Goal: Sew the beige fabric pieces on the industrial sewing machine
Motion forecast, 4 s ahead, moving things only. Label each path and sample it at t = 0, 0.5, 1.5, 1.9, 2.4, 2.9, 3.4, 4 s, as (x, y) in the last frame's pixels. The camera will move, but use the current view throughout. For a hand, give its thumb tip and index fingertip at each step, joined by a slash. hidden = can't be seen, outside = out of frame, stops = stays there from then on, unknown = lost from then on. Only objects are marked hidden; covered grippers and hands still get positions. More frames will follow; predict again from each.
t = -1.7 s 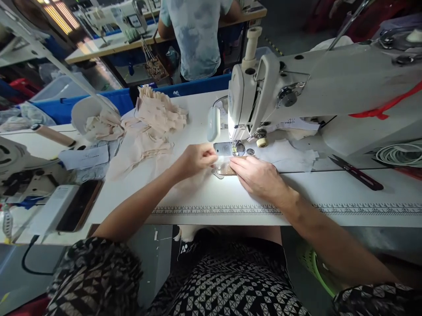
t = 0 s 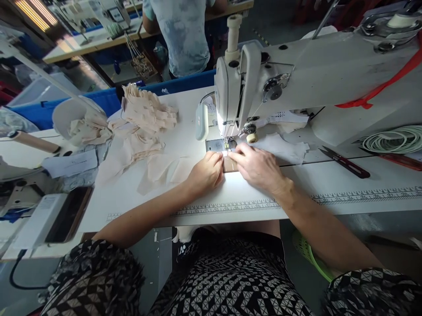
sheer beige fabric piece: (157, 172) (157, 172) (157, 172) (179, 200) (206, 232) (213, 227) hidden hidden
sheer beige fabric piece: (193, 170) (190, 167) (190, 161) (184, 176) (173, 200) (176, 232) (186, 236) hidden
small white fabric piece: (228, 160) (233, 152) (237, 148) (219, 162) (198, 209) hidden hidden hidden
left hand: (221, 167)/(226, 162) (226, 162)/(228, 160) (226, 159)/(226, 159) unknown
right hand: (238, 158)/(229, 157) (249, 151)/(240, 151) (244, 137)/(249, 150) (227, 162)/(223, 157) (209, 237)/(201, 240) (233, 215)/(228, 219) (254, 224)/(244, 218) (282, 142)/(278, 144)

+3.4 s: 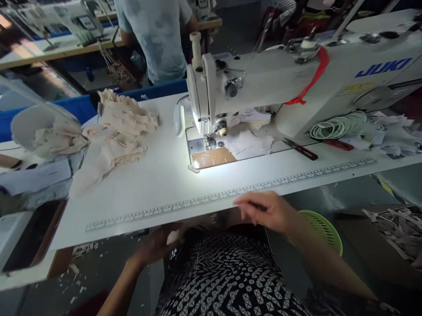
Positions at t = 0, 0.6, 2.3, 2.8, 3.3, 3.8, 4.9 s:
sheer beige fabric piece: hidden hidden (134, 161) (182, 168) (186, 170) stops
left hand: (185, 236)/(187, 225) (243, 144)/(241, 137) (147, 150)/(141, 154) (203, 152)/(198, 156) (201, 152)/(200, 155) (202, 152)/(200, 155) (204, 160)/(207, 156)
right hand: (236, 210)/(228, 207) (253, 137)/(251, 139) unknown

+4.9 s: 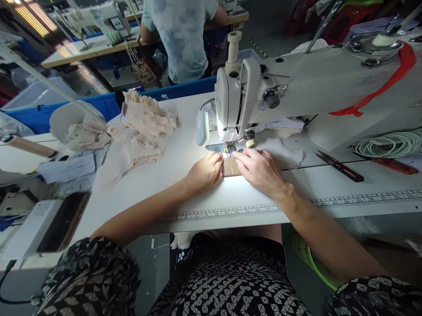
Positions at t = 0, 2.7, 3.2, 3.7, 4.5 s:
sheer beige fabric piece: (203, 177) (175, 185) (160, 180) stops
sheer beige fabric piece: hidden hidden (120, 165) (168, 183) (196, 182)
small white fabric piece: (229, 162) hidden (220, 171) (220, 172) (221, 166)
left hand: (221, 168)/(225, 163) (173, 170)/(172, 173) (148, 152)/(151, 155) (175, 167)/(176, 170) (218, 160)/(216, 162)

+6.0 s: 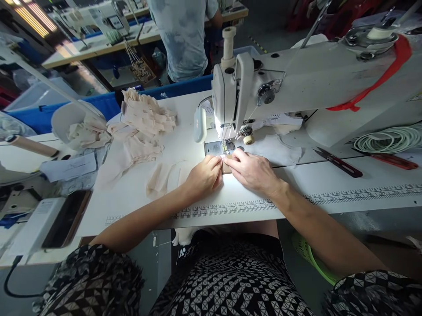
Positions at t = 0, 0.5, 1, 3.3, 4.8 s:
small white fabric piece: (226, 162) (231, 154) (233, 150) hidden hidden
right hand: (233, 163)/(226, 161) (243, 156)/(236, 157) (240, 140)/(239, 152) (238, 235)/(235, 233) unknown

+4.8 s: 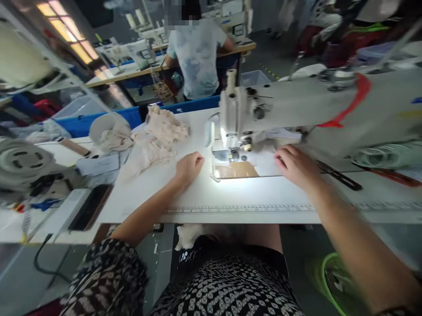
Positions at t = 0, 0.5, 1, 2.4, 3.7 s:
sheer beige fabric piece: hidden (132, 166) (159, 169) (202, 169) (203, 170)
small white fabric piece: hidden (272, 154) (237, 169) (226, 166) (229, 164)
left hand: (197, 161)/(197, 165) (160, 157)/(161, 156) (184, 160)/(183, 163) (219, 162)/(217, 165) (222, 167)/(225, 165)

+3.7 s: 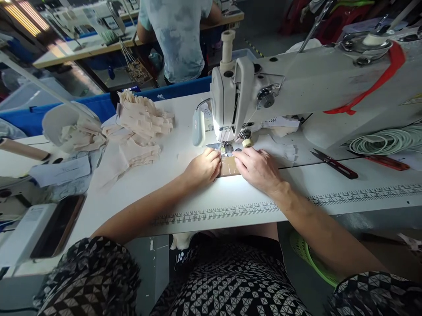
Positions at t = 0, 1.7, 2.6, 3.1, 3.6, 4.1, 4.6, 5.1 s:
sheer beige fabric piece: (201, 174) (199, 174) (148, 206) (150, 195) stops
sheer beige fabric piece: hidden hidden hidden (119, 167) (126, 172) (171, 184) (198, 183) (199, 183)
small white fabric piece: (228, 160) (217, 166) (216, 171) (218, 169) (215, 170) (214, 169) (219, 168) (223, 164)
left hand: (220, 163)/(223, 160) (205, 157)/(205, 163) (162, 173)/(163, 176) (153, 151)/(156, 154) (129, 144)/(136, 154) (188, 163)/(185, 166) (214, 161)/(213, 165) (216, 161)/(213, 166)
right hand: (238, 158)/(234, 160) (222, 168)/(206, 161) (224, 166)/(229, 173) (232, 161)/(230, 162) (228, 176)/(220, 177) (221, 180)/(216, 172) (222, 178)/(219, 172) (232, 168)/(226, 166)

